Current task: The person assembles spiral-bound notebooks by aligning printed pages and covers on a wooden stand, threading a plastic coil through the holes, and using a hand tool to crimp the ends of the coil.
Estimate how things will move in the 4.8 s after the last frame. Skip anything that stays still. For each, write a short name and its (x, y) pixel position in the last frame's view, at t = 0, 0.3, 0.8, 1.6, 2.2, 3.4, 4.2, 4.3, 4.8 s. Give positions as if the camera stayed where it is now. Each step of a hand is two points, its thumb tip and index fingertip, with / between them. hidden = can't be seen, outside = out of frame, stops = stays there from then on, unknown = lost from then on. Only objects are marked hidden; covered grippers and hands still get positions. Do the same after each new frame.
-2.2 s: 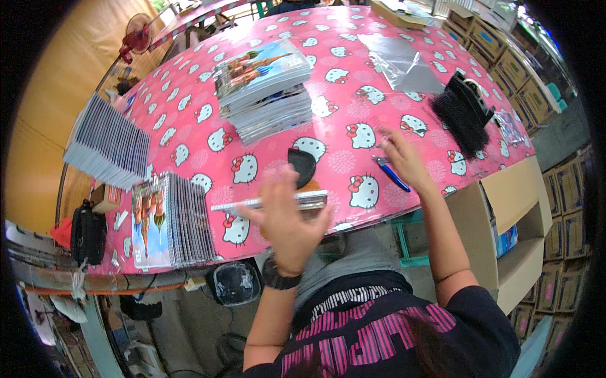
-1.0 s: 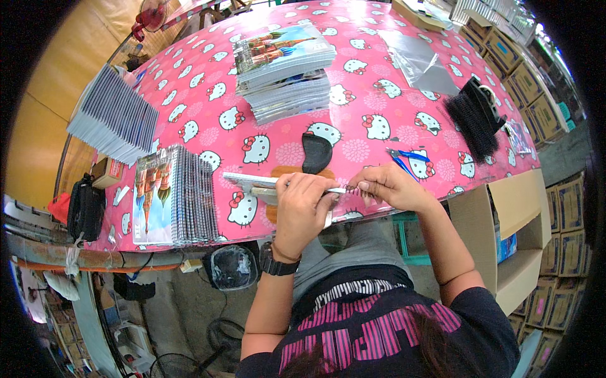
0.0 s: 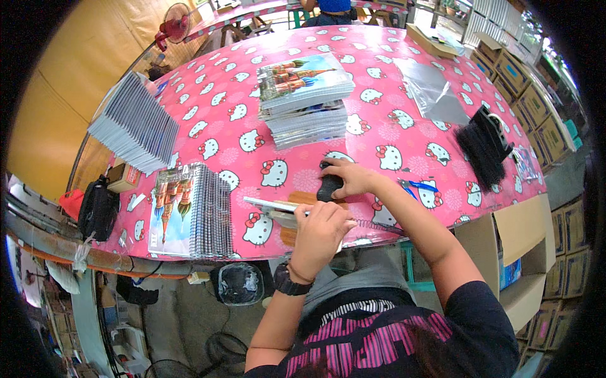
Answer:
notebook with cathedral cover: (294, 210) (290, 209) (292, 207) (304, 207) (307, 210) (302, 212) (310, 211) (314, 210) (323, 210)
black rubber pad: (329, 183) (339, 191) (362, 206) (375, 207) (373, 200) (383, 211) (349, 196) (355, 189) (346, 186)
black spiral coil: (379, 226) (379, 221) (377, 227) (391, 222) (396, 213) (400, 235) (380, 216) (378, 212) (364, 208)
left hand: (350, 226)/(347, 218) (353, 223)/(347, 214) (346, 221)/(344, 212) (358, 209)/(355, 200) (354, 208)/(354, 199) (339, 219)/(337, 207) (304, 209)/(246, 192) (303, 209)/(255, 192) (295, 205)/(269, 188)
right hand: (337, 196)/(322, 173) (343, 206)/(337, 180) (372, 211)/(353, 201) (390, 208)/(365, 197) (390, 200)/(364, 195) (409, 213)/(372, 203) (358, 197)/(348, 194) (359, 193)/(348, 191) (358, 183)/(337, 189)

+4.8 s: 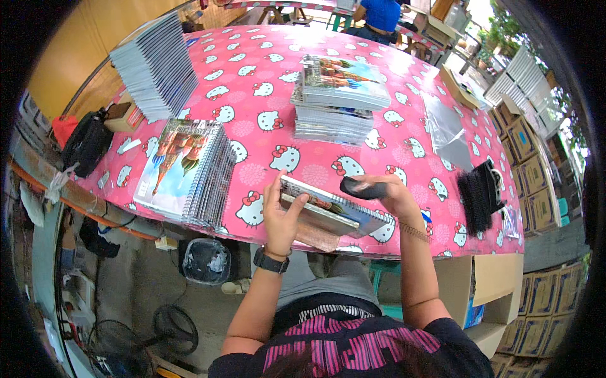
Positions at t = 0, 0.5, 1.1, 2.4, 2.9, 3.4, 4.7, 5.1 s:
notebook with cathedral cover: (331, 206) (331, 205) (332, 205) (345, 203) (339, 200) (151, 146) (176, 163) (174, 163)
black rubber pad: (364, 189) (351, 184) (325, 169) (343, 173) stops
wooden stand: (321, 223) (321, 223) (321, 223) (321, 223) (321, 223) (321, 223) (321, 223) (323, 208)
black spiral coil: (375, 215) (355, 205) (349, 202) (357, 193) (344, 187) (116, 144) (203, 169) (205, 167)
left hand: (306, 193)/(284, 169) (302, 191)/(284, 168) (302, 193)/(284, 169) (344, 199)/(340, 191) (342, 192)/(335, 182) (114, 185)/(103, 176) (132, 196)/(125, 183) (195, 217)/(180, 210)
right hand: (379, 190)/(352, 190) (373, 177)/(347, 184) (331, 173)/(323, 171) (353, 204)/(359, 190) (349, 193)/(353, 182) (239, 179)/(239, 148) (212, 157)/(219, 128) (345, 213)/(335, 186)

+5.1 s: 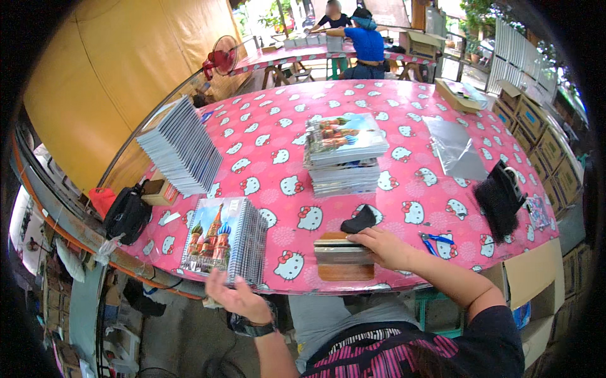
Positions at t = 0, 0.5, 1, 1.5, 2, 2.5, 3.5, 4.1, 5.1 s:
notebook with cathedral cover: (345, 133) (341, 134) (348, 124) (344, 226) (320, 244) (331, 241) (335, 248) stops
black spiral coil: hidden hidden hidden hidden hidden (480, 195) (391, 243) (396, 249) (398, 256)
left hand: (237, 277)/(224, 273) (303, 281)/(300, 276) (301, 270)/(295, 264) (313, 234)/(300, 214) (284, 247)/(280, 234) (296, 232)/(296, 231) (294, 231)/(296, 225) (379, 255)/(370, 238) (381, 262)/(378, 252)
right hand: (367, 257)/(353, 236) (372, 135)/(383, 135) (378, 121)/(387, 119) (387, 241)/(390, 234) (454, 211)/(455, 202) (476, 200)/(476, 197) (378, 249)/(376, 249) (392, 255)/(385, 242) (389, 258)/(382, 231)

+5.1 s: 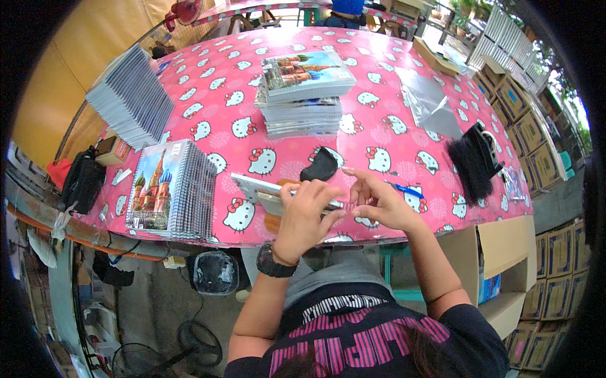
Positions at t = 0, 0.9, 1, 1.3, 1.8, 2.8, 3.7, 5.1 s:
notebook with cathedral cover: (283, 193) (280, 189) (280, 189) (284, 192) (293, 192) (308, 196) (311, 197) (315, 191)
black rubber pad: (320, 165) (348, 184) (350, 185) (361, 184) (358, 183) (337, 180) (303, 167) (306, 164)
black spiral coil: (364, 204) (369, 207) (369, 209) (370, 216) (372, 215) (356, 199) (326, 190) (322, 176)
left hand: (343, 210)/(339, 198) (342, 203)/(338, 196) (343, 202)/(339, 196) (330, 204)/(319, 189) (330, 208)/(314, 167) (291, 191)/(253, 168) (285, 187)/(259, 167) (318, 185)/(299, 173)
right hand: (352, 206)/(344, 174) (358, 187)/(344, 178) (361, 187)/(346, 179) (379, 190)/(351, 181) (358, 190)/(348, 185) (343, 179)/(327, 176) (308, 166)/(300, 172) (323, 180)/(322, 169)

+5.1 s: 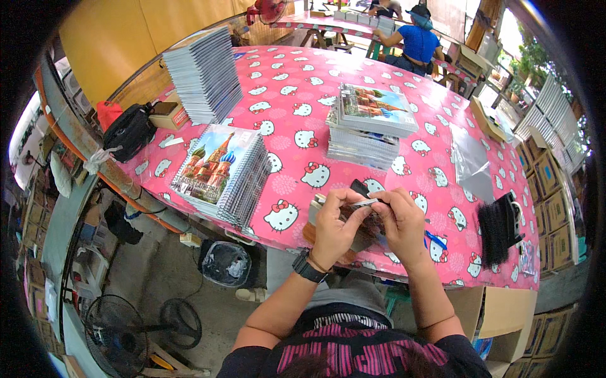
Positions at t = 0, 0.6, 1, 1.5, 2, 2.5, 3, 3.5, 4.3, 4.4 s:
notebook with cathedral cover: (365, 214) (199, 138) (221, 164) (217, 160) stops
notebook with cathedral cover: (377, 105) (377, 105) (377, 105) (375, 108) (381, 105) (378, 108) (377, 107) (382, 100) (319, 175) (320, 180)
wooden stand: (331, 232) (335, 229) (346, 224) stops
black spiral coil: (372, 203) (235, 142) (242, 169) stops
left hand: (367, 209)/(355, 194) (173, 128)/(172, 121) (201, 153)/(193, 145) (201, 152)/(192, 146) (200, 152)/(194, 146) (199, 155)/(193, 150) (199, 156)/(192, 149) (198, 157)/(192, 148) (297, 195)/(276, 170) (296, 197)/(277, 175)
right hand: (375, 206)/(377, 196) (348, 222)/(352, 184) (373, 177)/(375, 157) (409, 118)/(415, 127) (413, 113)/(411, 125) (411, 121)/(411, 130) (412, 119)/(417, 129) (416, 108)/(421, 112) (396, 171)/(406, 142) (393, 192)/(399, 164)

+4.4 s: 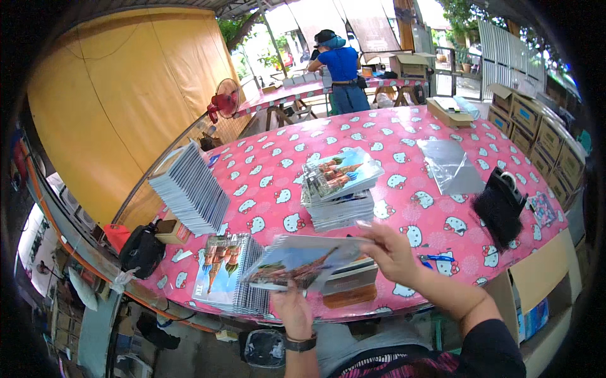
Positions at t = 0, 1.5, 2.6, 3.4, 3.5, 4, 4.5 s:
notebook with cathedral cover: (303, 262) (340, 267) (340, 269) (339, 273) (347, 270) (339, 272) (342, 271)
black spiral coil: hidden hidden hidden (471, 222) (462, 232) (404, 262) (402, 268)
left hand: (293, 280)/(273, 266) (304, 263)/(308, 265) (301, 265)/(305, 272) (295, 265)/(297, 259) (309, 266)/(291, 252) (388, 269)/(378, 261) (388, 275)/(381, 262)
right hand: (364, 248)/(359, 225) (370, 251)/(368, 244) (373, 255)/(367, 249) (468, 229)/(466, 219) (459, 235)/(453, 222) (401, 265)/(394, 255) (397, 273)/(390, 265)

